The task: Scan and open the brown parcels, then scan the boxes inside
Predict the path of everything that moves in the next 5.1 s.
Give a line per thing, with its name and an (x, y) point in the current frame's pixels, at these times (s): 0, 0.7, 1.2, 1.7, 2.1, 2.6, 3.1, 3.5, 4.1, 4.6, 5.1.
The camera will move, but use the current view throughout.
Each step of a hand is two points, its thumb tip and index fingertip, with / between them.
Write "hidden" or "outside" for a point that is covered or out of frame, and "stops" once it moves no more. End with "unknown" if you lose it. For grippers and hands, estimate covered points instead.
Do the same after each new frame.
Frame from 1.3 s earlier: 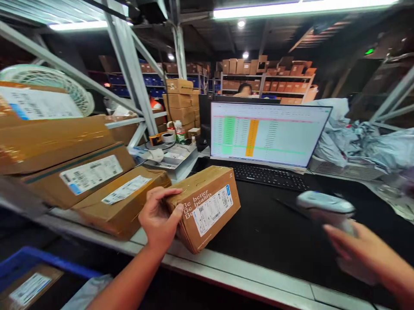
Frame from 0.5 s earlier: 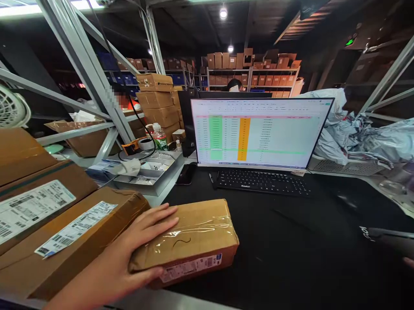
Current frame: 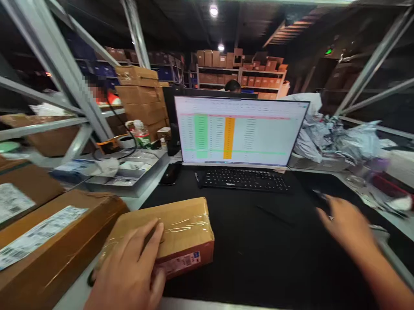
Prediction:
brown taped cardboard parcel: (162, 239) (160, 244) (160, 245) (159, 248) (150, 262) (143, 271) (157, 250) (162, 246) (169, 245) (164, 248) (167, 249)
black utility knife: (274, 214) (274, 214) (253, 216) (218, 218) (178, 221) (126, 250) (198, 232) (237, 222) (217, 209) (201, 197) (204, 194)
left hand: (157, 258)/(168, 221) (169, 254)/(167, 233) (170, 259)/(167, 235) (170, 264)/(169, 244) (159, 291)/(165, 268) (156, 290)/(162, 272) (165, 255)/(167, 254) (170, 242)/(174, 222) (186, 236)/(176, 227) (209, 258)/(195, 225) (218, 243)/(199, 242)

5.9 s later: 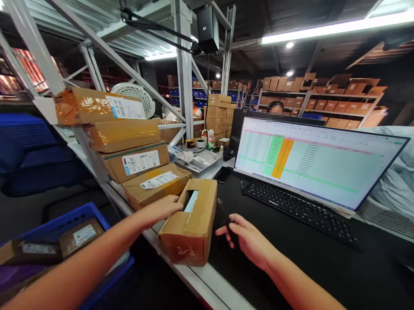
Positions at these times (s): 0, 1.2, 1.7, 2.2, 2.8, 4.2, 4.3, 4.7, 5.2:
brown taped cardboard parcel: (191, 221) (212, 208) (213, 214) (205, 217) (203, 219) (204, 217) (206, 215) (212, 210) (182, 192)
black utility knife: (225, 218) (250, 215) (265, 211) (282, 226) stops
light blue and white product box: (191, 201) (217, 204) (216, 210) (205, 213) (206, 213) (206, 200) (206, 200) (265, 160) (287, 281)
left hand: (185, 208)/(189, 209) (214, 217)/(211, 204) (218, 213)/(206, 213) (189, 235)/(191, 225) (188, 255)/(202, 227) (185, 215)/(184, 201) unknown
right hand: (228, 223)/(226, 223) (257, 211)/(251, 207) (268, 208)/(266, 210) (246, 235)/(225, 210) (226, 221)/(222, 215) (218, 225)/(218, 207) (218, 220)/(220, 200) (300, 187)/(322, 167) outside

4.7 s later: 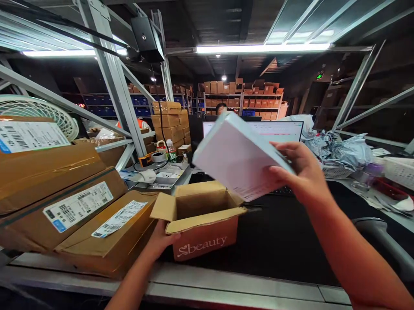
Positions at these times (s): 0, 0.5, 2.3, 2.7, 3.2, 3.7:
brown taped cardboard parcel: (201, 220) (162, 217) stops
gray handheld barcode scanner: (376, 232) (376, 232) (365, 225) (301, 234) (348, 214) (364, 224)
light blue and white product box: (241, 157) (276, 241) (234, 214) (235, 214) (238, 218) (253, 226)
left hand: (181, 233)/(173, 218) (226, 281)/(195, 244) (238, 220)/(218, 213) (240, 220)/(219, 213) (242, 232)/(220, 216) (250, 244)/(235, 224)
right hand: (270, 168)/(276, 151) (283, 286)/(273, 290) (358, 228)/(365, 238) (303, 253)/(298, 252) (340, 221)/(343, 222) (329, 234)/(335, 217)

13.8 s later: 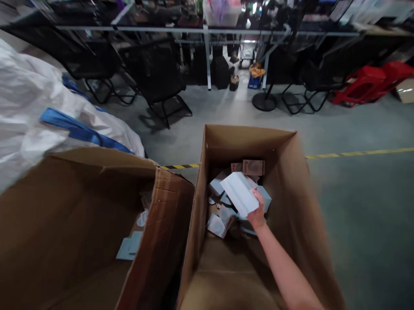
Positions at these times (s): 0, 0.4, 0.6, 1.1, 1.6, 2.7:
light blue and white product box: (241, 195) (230, 235) (217, 290) outside (190, 303) outside
right hand: (244, 202)/(250, 194) (245, 248)/(252, 238) (232, 304)/(243, 303) outside outside/(212, 281) outside

